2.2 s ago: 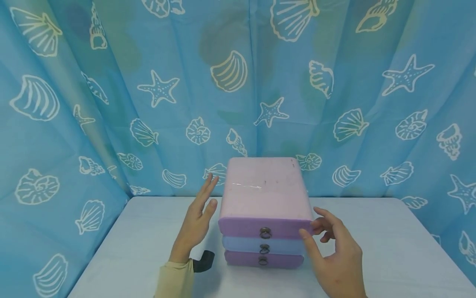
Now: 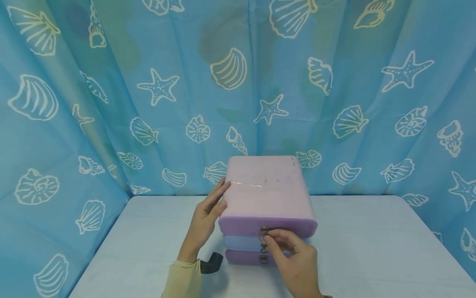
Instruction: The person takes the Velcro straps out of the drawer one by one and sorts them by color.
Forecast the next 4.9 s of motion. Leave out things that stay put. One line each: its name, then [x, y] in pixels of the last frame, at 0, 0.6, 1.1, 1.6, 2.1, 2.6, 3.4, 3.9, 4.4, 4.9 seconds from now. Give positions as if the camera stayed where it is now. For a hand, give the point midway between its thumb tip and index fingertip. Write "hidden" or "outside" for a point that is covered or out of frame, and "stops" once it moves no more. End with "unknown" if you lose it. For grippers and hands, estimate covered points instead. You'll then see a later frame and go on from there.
purple plastic drawer with ring pull: [268, 227] [268, 228] [268, 233] [268, 237] [268, 247] [269, 256] [270, 270] stops
right hand: [268, 232] [269, 233] [268, 238] [270, 243] [270, 253] [268, 261] [268, 275] [269, 276] [282, 275] [305, 268]

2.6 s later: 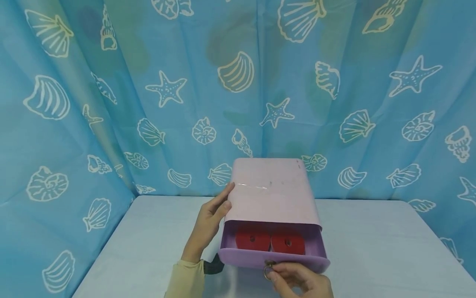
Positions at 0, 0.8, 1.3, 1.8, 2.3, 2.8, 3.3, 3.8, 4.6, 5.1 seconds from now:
purple plastic drawer with ring pull: [273, 259] [274, 273] stops
right hand: [272, 265] [272, 278] [273, 279] [286, 278] [309, 272] [310, 242] [297, 233] [289, 243] [287, 254] [291, 252]

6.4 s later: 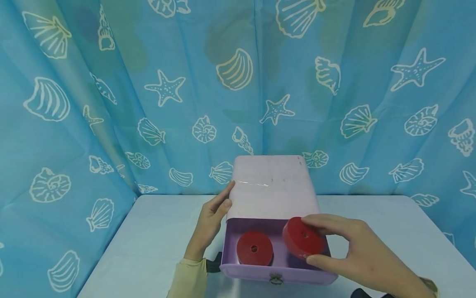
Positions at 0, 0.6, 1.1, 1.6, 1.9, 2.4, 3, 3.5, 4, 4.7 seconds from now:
red Velcro strap roll: [303, 238] [318, 229] [328, 215] [337, 205] [338, 202] [336, 201] [337, 203] [334, 210] [332, 215] [333, 219]
right hand: [303, 233] [316, 225] [326, 213] [334, 203] [335, 201] [335, 199] [337, 202] [334, 207] [332, 213] [332, 217]

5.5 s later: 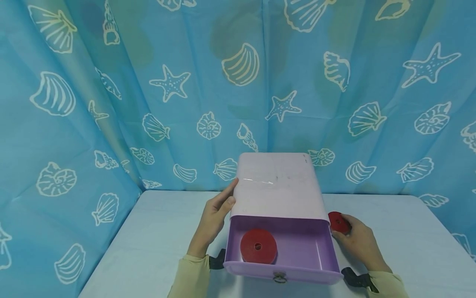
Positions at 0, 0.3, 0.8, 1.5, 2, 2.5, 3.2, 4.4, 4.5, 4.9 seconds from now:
right hand: [337, 220] [337, 221] [337, 221] [335, 211] [335, 207] [332, 207] [319, 219] [274, 233] [272, 234] [261, 241]

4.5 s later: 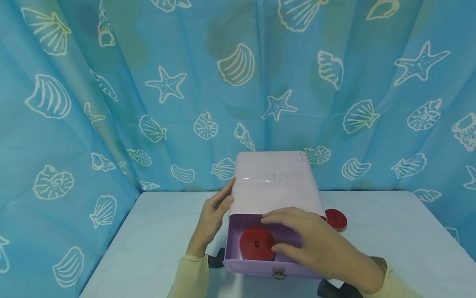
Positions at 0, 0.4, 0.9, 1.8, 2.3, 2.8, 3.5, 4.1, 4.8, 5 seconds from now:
red Velcro strap roll: [257, 245] [257, 245] [257, 245] [258, 247] [256, 242] [255, 239] [264, 232] [283, 220] [306, 208] [310, 206]
right hand: [270, 232] [259, 239] [254, 243] [258, 246] [258, 242] [255, 236] [268, 229] [284, 217] [307, 206] [311, 203]

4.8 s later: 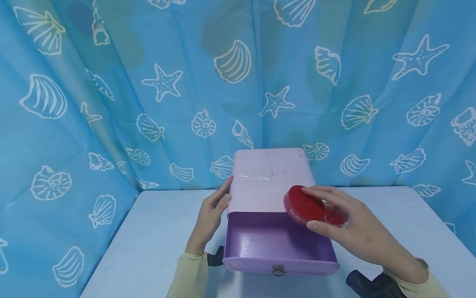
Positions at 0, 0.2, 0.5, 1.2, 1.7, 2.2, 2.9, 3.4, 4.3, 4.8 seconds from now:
red Velcro strap roll: [304, 206] [308, 204] [319, 199] [335, 196] [342, 200] [348, 203] [356, 206] [358, 209] [361, 214] [359, 217]
right hand: [305, 204] [309, 201] [317, 198] [333, 195] [339, 197] [346, 201] [355, 204] [357, 207] [359, 211] [359, 214]

